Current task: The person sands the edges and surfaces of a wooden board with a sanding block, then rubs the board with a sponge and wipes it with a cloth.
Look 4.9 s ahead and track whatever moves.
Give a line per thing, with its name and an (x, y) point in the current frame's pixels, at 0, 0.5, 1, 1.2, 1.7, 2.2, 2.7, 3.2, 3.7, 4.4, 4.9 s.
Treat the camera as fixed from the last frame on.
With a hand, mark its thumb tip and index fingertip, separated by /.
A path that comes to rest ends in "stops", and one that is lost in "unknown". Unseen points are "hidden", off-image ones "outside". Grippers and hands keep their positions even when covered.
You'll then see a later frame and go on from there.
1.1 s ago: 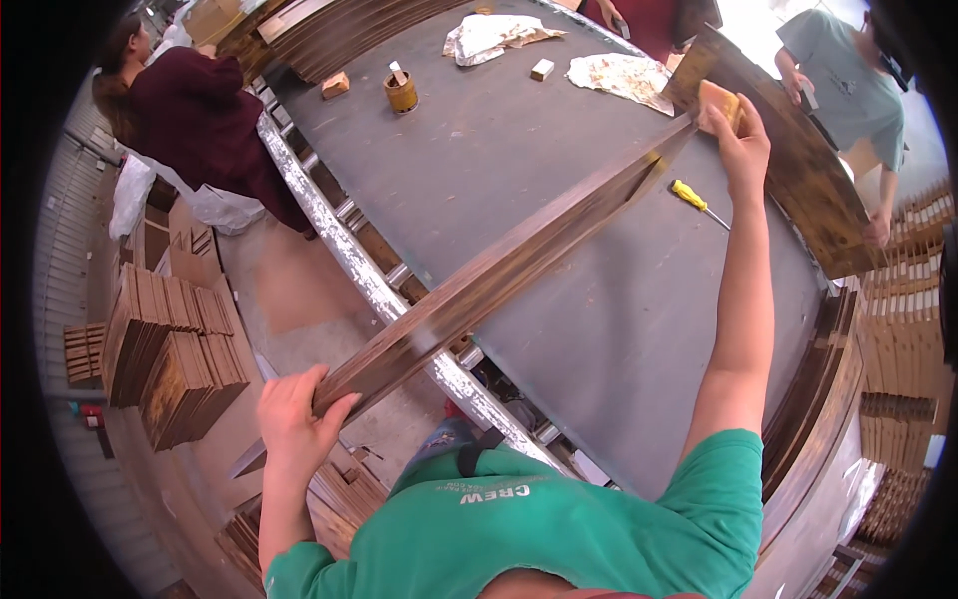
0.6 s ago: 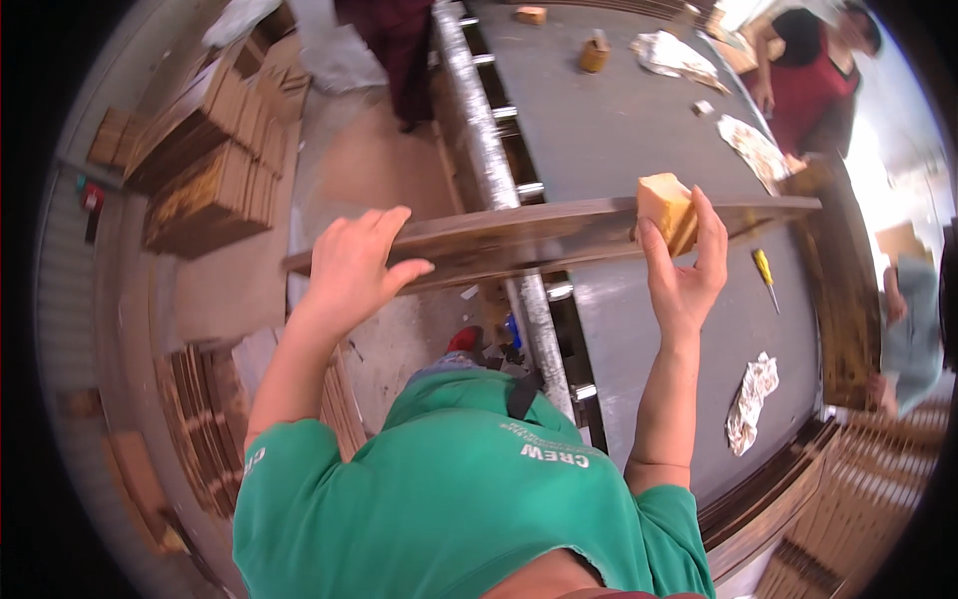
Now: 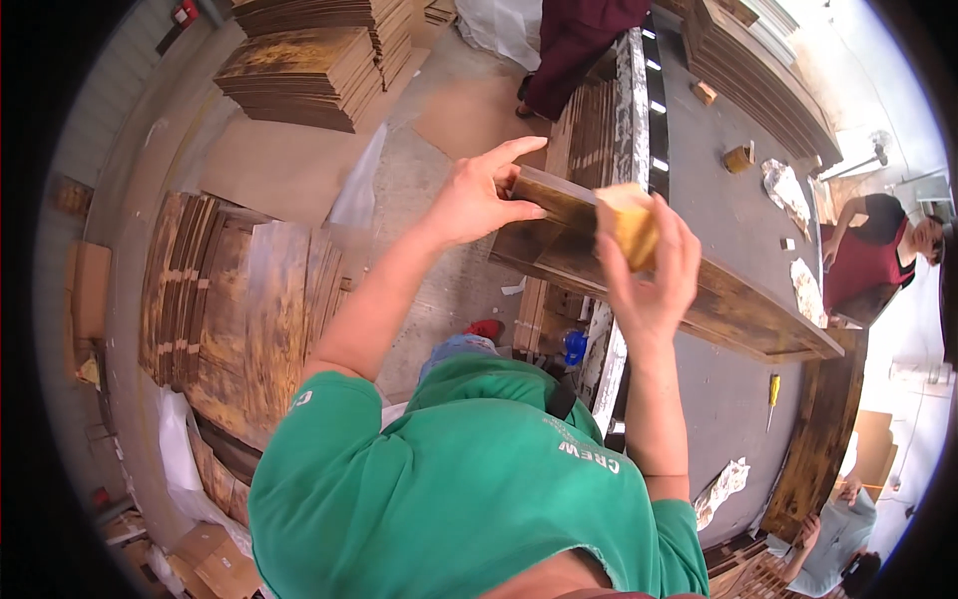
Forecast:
long brown wooden board: (696, 292) (706, 283) (689, 272) (709, 294) (744, 303) (764, 312) (762, 310) (760, 319) stops
yellow sanding block: (629, 225) (547, 172) (735, 400) (733, 410) (783, 400) (827, 368) (831, 381) (762, 387) (720, 433) stops
stained white cloth: (721, 491) (721, 491) (721, 491) (721, 491) (721, 491) (721, 491) (721, 491) (721, 491) (710, 498) (804, 351) (792, 352)
left hand: (535, 214)/(542, 153) (535, 204)/(532, 154) (501, 172)/(506, 152) (530, 194)/(546, 162) (684, 244)/(682, 217) (750, 297)/(754, 275) (749, 297)/(751, 275) (756, 297)/(763, 278) (752, 302)/(758, 273) (737, 301)/(757, 269) (738, 306)/(759, 276)
right hand: (613, 236)/(658, 197) (555, 207)/(567, 150) (729, 406)/(740, 406) (724, 413)/(728, 411) (773, 395)/(771, 400) (814, 351)/(814, 363) (822, 362)/(819, 376) (746, 380)/(748, 382) (713, 481)/(718, 482) (808, 337)/(808, 337) (801, 336)/(801, 336)

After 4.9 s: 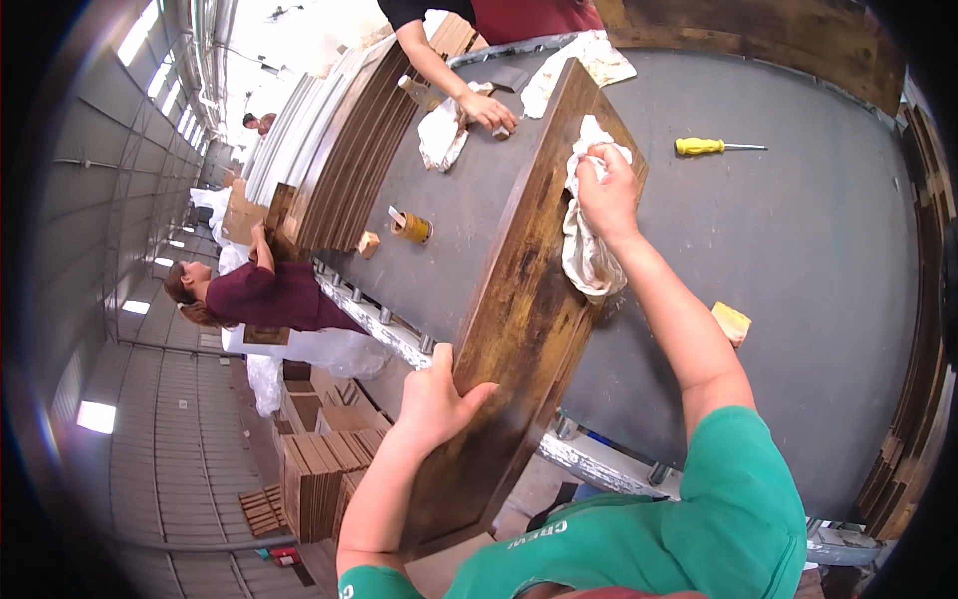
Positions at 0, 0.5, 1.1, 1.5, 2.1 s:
long brown wooden board: (531, 307) (525, 305) (510, 327) (496, 343) (525, 341)
stained white cloth: (593, 210) (597, 165) (553, 263) (656, 470) (739, 448)
left hand: (491, 387)/(451, 358) (492, 381)/(450, 353) (486, 378)/(443, 349) (465, 342)/(427, 327) (453, 310)/(437, 334)
right hand: (579, 166)/(581, 160) (580, 109)/(582, 106) (528, 274)/(526, 273) (662, 449)/(662, 442) (758, 346)/(775, 318)

